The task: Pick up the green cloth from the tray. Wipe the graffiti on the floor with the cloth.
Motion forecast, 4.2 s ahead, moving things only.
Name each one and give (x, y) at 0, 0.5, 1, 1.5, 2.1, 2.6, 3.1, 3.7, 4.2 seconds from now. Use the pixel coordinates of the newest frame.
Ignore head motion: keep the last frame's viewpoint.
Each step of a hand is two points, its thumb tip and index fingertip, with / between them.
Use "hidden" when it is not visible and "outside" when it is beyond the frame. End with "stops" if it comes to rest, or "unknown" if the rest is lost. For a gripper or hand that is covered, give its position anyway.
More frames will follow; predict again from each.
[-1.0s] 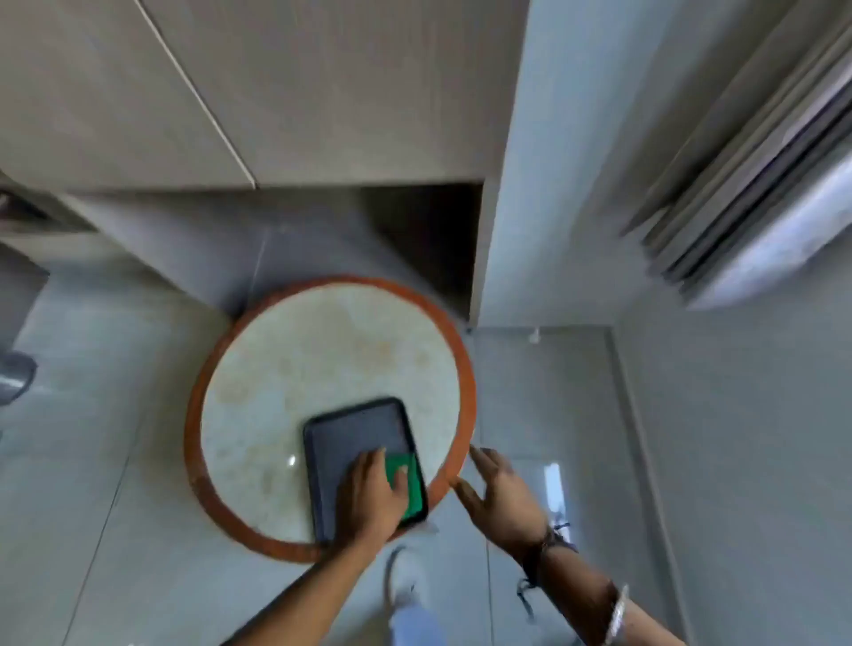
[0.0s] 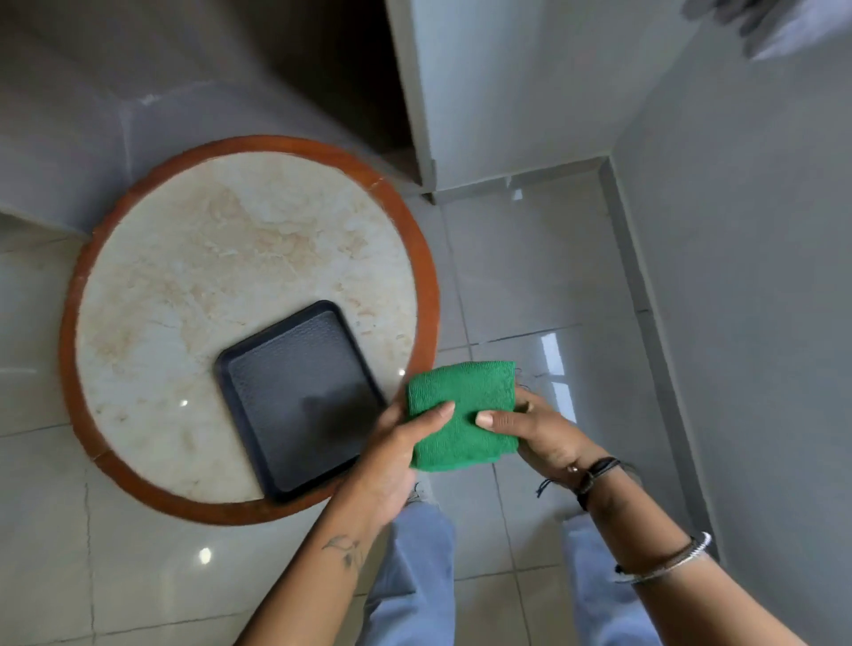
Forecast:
folded green cloth: (462, 414) (578, 398) (525, 405) (538, 385) (509, 420) (530, 357) (540, 354) (505, 393) (565, 387)
left hand: (453, 411)/(457, 390) (499, 406)/(484, 398) (476, 416)/(464, 380) (474, 430)/(463, 382) (470, 439)/(463, 383) (464, 439)/(463, 383) (462, 440)/(459, 382) (469, 437)/(460, 382) (482, 419)/(462, 387)
right hand: (471, 418)/(458, 389) (572, 409)/(580, 409) (508, 433)/(526, 412) (507, 426)/(522, 403) (512, 433)/(517, 412) (504, 377)/(521, 364) (505, 381)/(522, 364) (499, 430)/(506, 407) (554, 408)/(556, 405)

